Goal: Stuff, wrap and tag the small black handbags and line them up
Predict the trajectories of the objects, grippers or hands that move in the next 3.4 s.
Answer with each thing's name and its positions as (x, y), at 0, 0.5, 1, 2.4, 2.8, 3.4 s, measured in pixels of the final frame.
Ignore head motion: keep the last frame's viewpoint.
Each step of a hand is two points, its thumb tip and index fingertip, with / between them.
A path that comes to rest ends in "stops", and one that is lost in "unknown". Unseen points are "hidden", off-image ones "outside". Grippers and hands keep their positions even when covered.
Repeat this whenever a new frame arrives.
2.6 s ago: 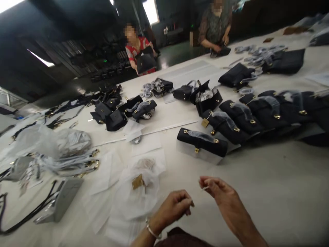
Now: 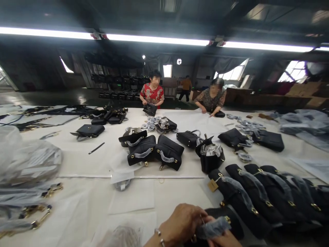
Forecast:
small black handbag: (218, 225) (209, 227) (207, 237) (206, 237) (208, 239) (204, 245)
brown hang tag with string: (203, 222) (194, 227) (193, 236) outside outside (172, 230)
left hand: (202, 222)/(208, 220) (190, 224)/(188, 227) (190, 232)/(189, 235) (173, 239)/(171, 245) outside/(184, 243) (170, 223)/(166, 218)

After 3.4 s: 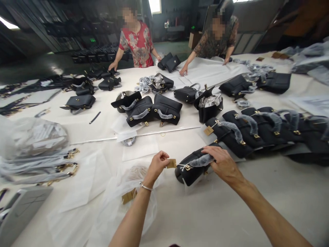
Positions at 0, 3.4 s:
small black handbag: (196, 167) (235, 132)
small black handbag: (210, 107) (223, 158)
left hand: (169, 160)/(166, 157) (180, 148)/(178, 147)
right hand: (210, 156)/(201, 152) (228, 166)/(223, 169)

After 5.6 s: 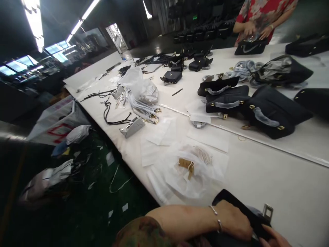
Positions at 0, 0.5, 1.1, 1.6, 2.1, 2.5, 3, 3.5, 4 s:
small black handbag: (239, 223) (239, 230) (238, 240) (248, 240) stops
white foam sheet: (161, 132) (161, 132) (161, 132) outside outside outside outside stops
left hand: (252, 235)/(243, 234) (204, 170)/(207, 167) (154, 128)/(155, 126) (261, 226)/(266, 227) (244, 228)/(240, 229) (243, 227)/(238, 225) (226, 206)/(219, 203) (227, 212)/(233, 200) outside/(238, 246)

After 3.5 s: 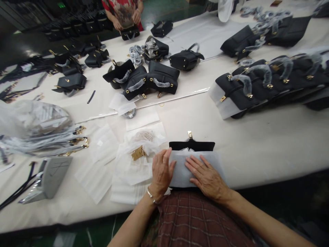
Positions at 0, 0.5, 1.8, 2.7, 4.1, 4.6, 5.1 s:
white foam sheet: (195, 169) (195, 170) (195, 169) (202, 173) (197, 171) stops
left hand: (174, 159)/(172, 150) (189, 174)/(188, 172) (192, 167)/(189, 169) (192, 172)/(193, 175) (190, 172)/(195, 171) (191, 143)/(188, 132) (196, 139)/(196, 141)
right hand: (191, 177)/(185, 164) (200, 175)/(194, 167) (199, 168)/(197, 168) (191, 135)/(193, 128) (196, 150)/(197, 148) (192, 162)/(190, 163) (193, 161)/(189, 163)

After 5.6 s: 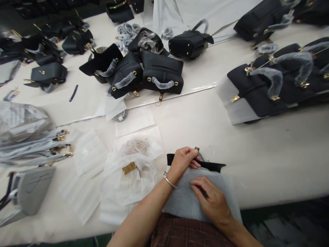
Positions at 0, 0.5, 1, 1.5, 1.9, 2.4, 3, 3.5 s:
left hand: (199, 151)/(198, 157) (200, 152)/(201, 154) (199, 153)/(201, 156) (196, 152)/(199, 150) (197, 156)/(201, 154) (199, 157)/(202, 154) (197, 154)/(200, 152) (196, 147)/(201, 146)
right hand: (195, 186)/(191, 187) (201, 143)/(198, 148) (200, 144)/(201, 148) (201, 147)/(206, 154) (201, 160)/(200, 161) (203, 162)/(205, 161) (202, 156)/(204, 156) (199, 145)/(201, 143)

